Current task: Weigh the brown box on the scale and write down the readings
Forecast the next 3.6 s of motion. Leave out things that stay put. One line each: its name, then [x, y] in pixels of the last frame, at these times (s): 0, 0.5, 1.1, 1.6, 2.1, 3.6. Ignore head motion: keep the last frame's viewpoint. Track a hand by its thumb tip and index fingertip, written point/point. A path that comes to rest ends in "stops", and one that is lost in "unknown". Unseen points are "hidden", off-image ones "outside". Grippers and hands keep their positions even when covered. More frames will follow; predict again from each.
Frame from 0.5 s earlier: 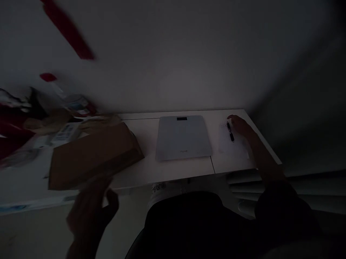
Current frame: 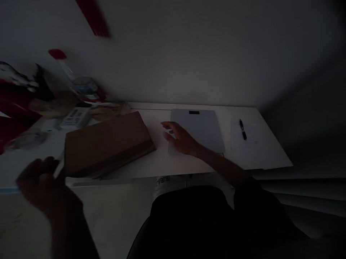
brown cardboard box: [108, 146] [109, 145] [104, 146] [137, 122] [180, 120] [182, 126]
right hand: [164, 133]/[159, 125] [139, 134]/[138, 126] [138, 134]/[140, 122] [185, 119]/[181, 109] [230, 124]/[223, 116] [235, 125]/[224, 120]

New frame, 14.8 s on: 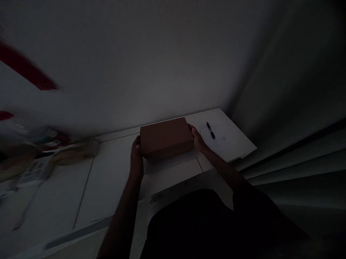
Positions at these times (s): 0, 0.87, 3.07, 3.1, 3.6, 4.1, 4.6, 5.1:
black pen: [211, 130] [211, 130] [211, 130] [211, 130] [211, 130] [211, 131] [212, 131] [216, 119]
brown cardboard box: [166, 139] [166, 138] [97, 175] [96, 175] [97, 178] stops
left hand: [137, 144]/[138, 136] [141, 146]/[136, 136] [50, 207]/[33, 198] [50, 207]/[33, 199] [101, 193]/[99, 191] [201, 168]/[207, 166] [218, 162]/[223, 156] [218, 160]/[221, 156]
right hand: [192, 128]/[185, 124] [186, 132]/[180, 124] [107, 163]/[108, 151] [107, 163]/[107, 151] [139, 161]/[142, 165] [204, 130]/[205, 129] [209, 127]/[207, 124] [209, 119]/[208, 118]

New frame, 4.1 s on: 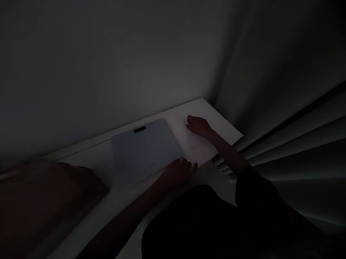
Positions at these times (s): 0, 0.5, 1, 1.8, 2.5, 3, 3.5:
black pen: [195, 125] [197, 124] [198, 111] [198, 114] [198, 113] [198, 112] [197, 124]
left hand: [188, 170]/[195, 166] [206, 157]/[211, 150] stops
right hand: [187, 125]/[188, 124] [193, 121]/[190, 118] [190, 112]/[190, 111] [186, 115]/[193, 119] [187, 115]/[194, 119] [188, 115]/[193, 118] [194, 119]/[188, 118]

